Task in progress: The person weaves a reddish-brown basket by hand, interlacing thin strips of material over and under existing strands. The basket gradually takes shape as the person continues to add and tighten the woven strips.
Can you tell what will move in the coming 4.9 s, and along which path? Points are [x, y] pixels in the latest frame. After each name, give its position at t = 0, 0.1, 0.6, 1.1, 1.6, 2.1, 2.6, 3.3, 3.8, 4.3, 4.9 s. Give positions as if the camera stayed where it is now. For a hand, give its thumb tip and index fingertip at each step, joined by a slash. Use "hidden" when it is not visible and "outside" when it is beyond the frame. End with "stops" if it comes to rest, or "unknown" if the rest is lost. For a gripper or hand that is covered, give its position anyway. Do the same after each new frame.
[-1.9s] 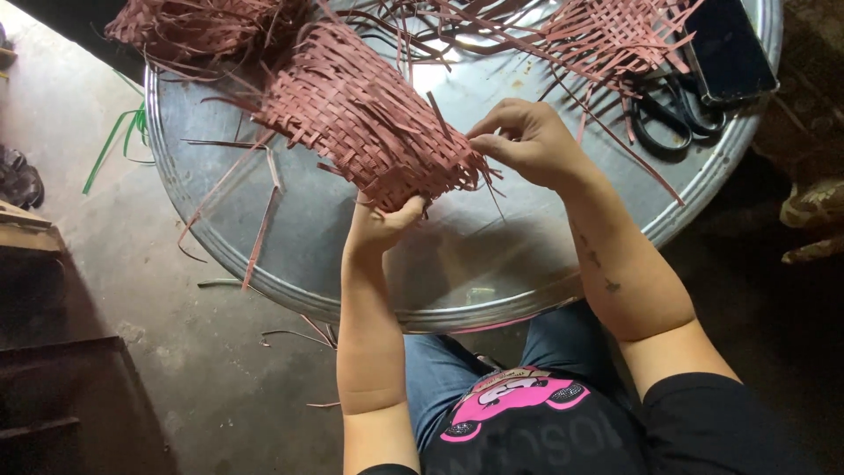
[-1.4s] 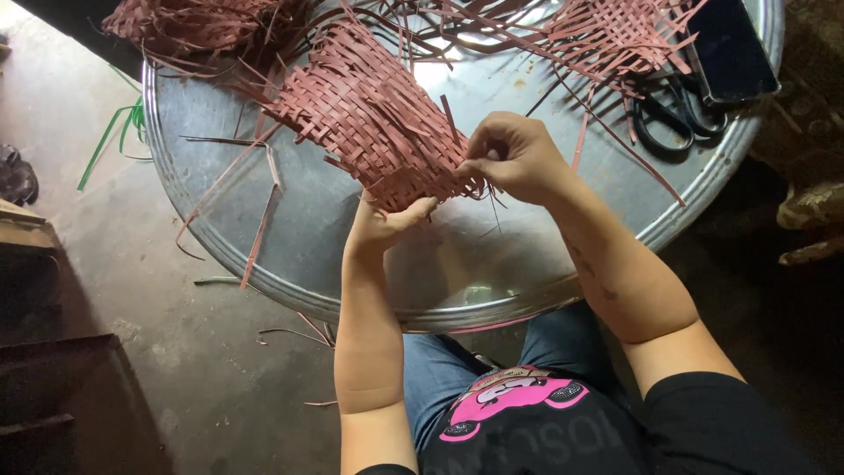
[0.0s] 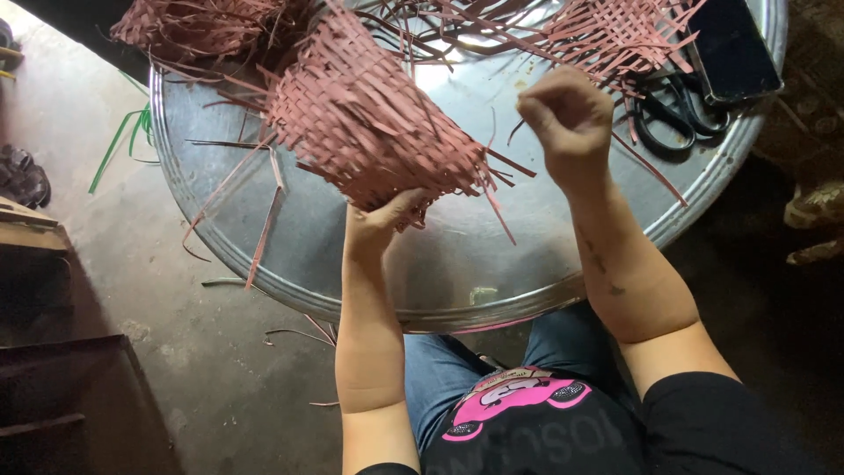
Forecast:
reddish-brown woven basket: [369, 119] [360, 118] [340, 127] [363, 163] [390, 175] [400, 175] [394, 154] [353, 137] [308, 108] [337, 95] [354, 94]
left hand: [427, 189]/[420, 192] [402, 186]/[407, 190] [388, 180]/[378, 181] [381, 171]/[376, 169] [381, 206]/[380, 198] [373, 172]/[376, 156] [370, 166]/[379, 145] [453, 175]/[449, 167] [356, 163]/[383, 134] [358, 160]/[401, 144] [373, 162]/[409, 137]
right hand: [519, 98]/[519, 101] [508, 124]/[516, 119] [450, 234]/[460, 207] [450, 175]/[449, 167] [450, 165]/[459, 166] [493, 255]/[522, 193] [469, 163]/[464, 166] [475, 103]/[469, 116] [422, 196]/[424, 160] [446, 227]/[430, 205] [433, 211]/[433, 217]

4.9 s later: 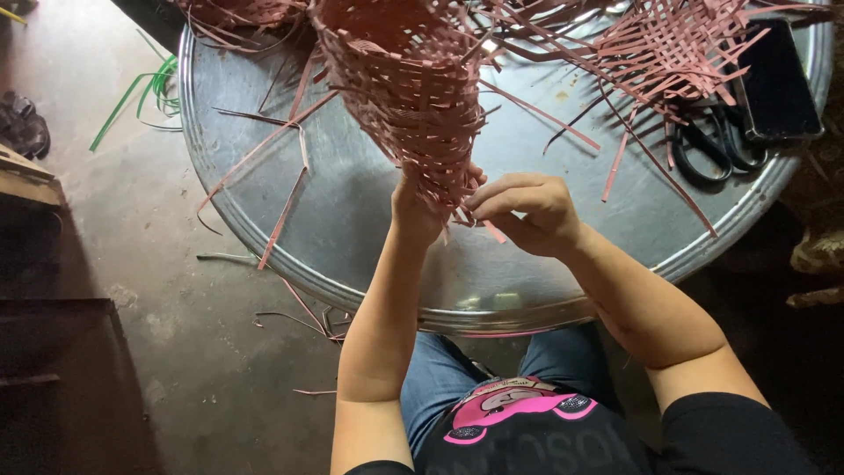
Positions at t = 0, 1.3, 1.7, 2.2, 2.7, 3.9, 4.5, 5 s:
left hand: [412, 157]/[450, 136] [434, 141]/[434, 128] [433, 145]/[436, 136] [436, 143]/[437, 131] [429, 148]/[440, 138] [431, 152]/[439, 145] [399, 142]/[419, 130] [419, 155]/[428, 143]
right hand: [473, 214]/[473, 220] [472, 203]/[467, 204] [475, 202]/[475, 207] [482, 205]/[485, 213] [483, 200]/[494, 215] [487, 197]/[497, 212] [483, 193]/[479, 195] [480, 194]/[484, 199]

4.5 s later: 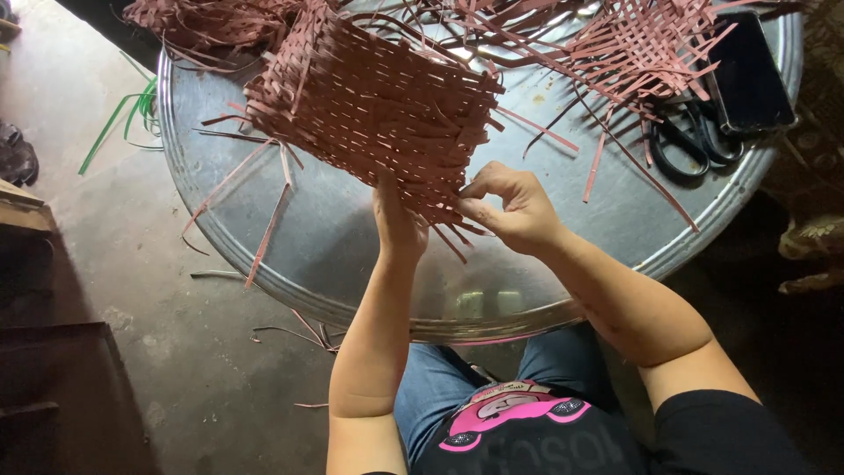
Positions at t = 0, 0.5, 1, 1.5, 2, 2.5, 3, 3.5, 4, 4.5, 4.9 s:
reddish-brown woven basket: [373, 108] [388, 106] [376, 105] [368, 103] [380, 100] [385, 99] [379, 99] [381, 100] [385, 107] [384, 112] [394, 108]
left hand: [377, 157]/[396, 144] [399, 168]/[408, 156] [389, 162]/[403, 151] [383, 154]/[394, 149] [404, 157]/[408, 138] [400, 163]/[397, 132] [410, 167]/[415, 148] [426, 180]/[435, 160] [426, 188]/[437, 163] [429, 196]/[442, 170] [438, 200]/[450, 175]
right hand: [463, 204]/[459, 206] [459, 205]/[464, 209] [462, 224]/[467, 233] [450, 218]/[455, 225] [460, 199]/[460, 203] [461, 197]/[454, 199] [477, 193]/[466, 184] [476, 195]/[469, 185] [479, 198]/[471, 191] [471, 201]/[464, 195] [469, 200]/[469, 200]

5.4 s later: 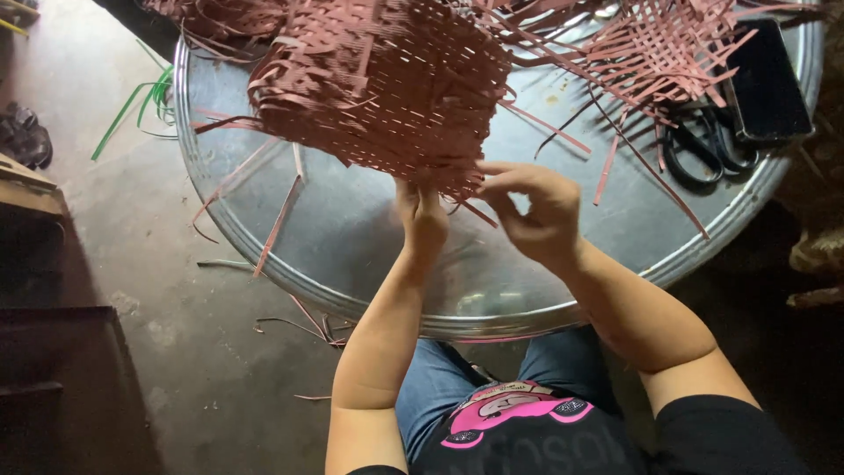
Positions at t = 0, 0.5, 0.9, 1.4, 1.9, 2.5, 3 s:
reddish-brown woven basket: [382, 87] [393, 83] [390, 85] [403, 87] [370, 82] [378, 98] [379, 101]
left hand: [424, 162]/[410, 133] [414, 166]/[429, 162] [414, 173]/[432, 177] [441, 177]/[452, 151] [393, 166]/[407, 152] [386, 162]/[402, 159] [397, 159]/[410, 167]
right hand: [480, 186]/[475, 190] [470, 183]/[473, 171] [472, 184]/[477, 174] [475, 178]/[483, 185] [489, 163]/[496, 164] [464, 195]/[476, 187] [458, 194]/[467, 188]

